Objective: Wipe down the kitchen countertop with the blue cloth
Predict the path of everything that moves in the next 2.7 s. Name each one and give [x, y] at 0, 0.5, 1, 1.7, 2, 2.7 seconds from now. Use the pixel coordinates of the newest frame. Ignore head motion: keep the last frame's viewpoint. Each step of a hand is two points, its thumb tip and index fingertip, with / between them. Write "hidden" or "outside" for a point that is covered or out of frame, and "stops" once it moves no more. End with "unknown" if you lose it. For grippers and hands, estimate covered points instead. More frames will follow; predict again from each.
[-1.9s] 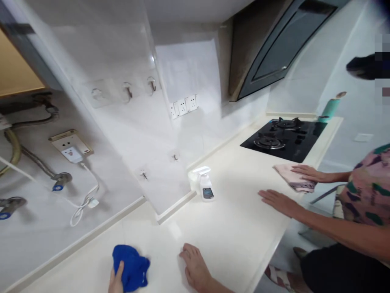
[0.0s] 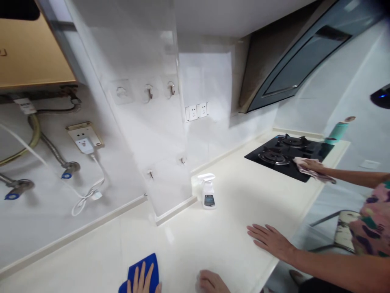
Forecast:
blue cloth: hidden hidden [139, 280] [152, 280] [149, 274] [140, 221]

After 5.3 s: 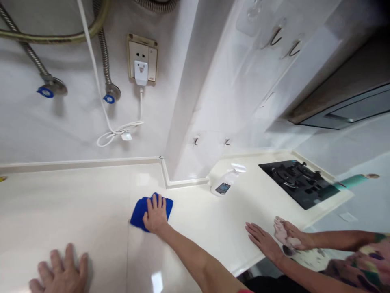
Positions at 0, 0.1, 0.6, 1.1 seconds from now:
blue cloth: [151, 213] [140, 229] [175, 270] [175, 280]
left hand: [83, 258]/[69, 246] [81, 256]/[67, 247] outside outside
right hand: [144, 214]/[149, 199] [132, 234]/[132, 215] [178, 275]/[167, 261] [173, 288]/[162, 270]

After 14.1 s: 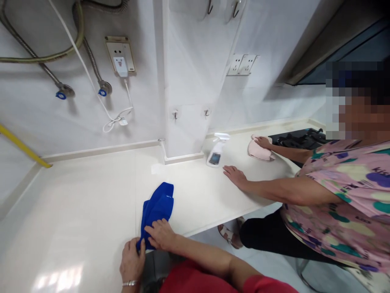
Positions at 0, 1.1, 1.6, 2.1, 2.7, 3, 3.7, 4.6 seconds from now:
blue cloth: [156, 214] [132, 227] [124, 205] [124, 196] [141, 209] [142, 210] [136, 216] [141, 216]
left hand: [142, 240]/[141, 240] [88, 221]/[92, 223] [76, 201]/[71, 195] [87, 181]/[78, 175] [126, 243]/[125, 237] [126, 243]/[128, 237] [95, 212]/[96, 210] [92, 249]/[86, 238]
right hand: [149, 240]/[147, 230] [160, 204]/[161, 200] [165, 176]/[165, 174] [160, 168]/[160, 164] [172, 212]/[166, 207] [173, 210]/[164, 208] [166, 181]/[160, 180] [151, 209]/[147, 198]

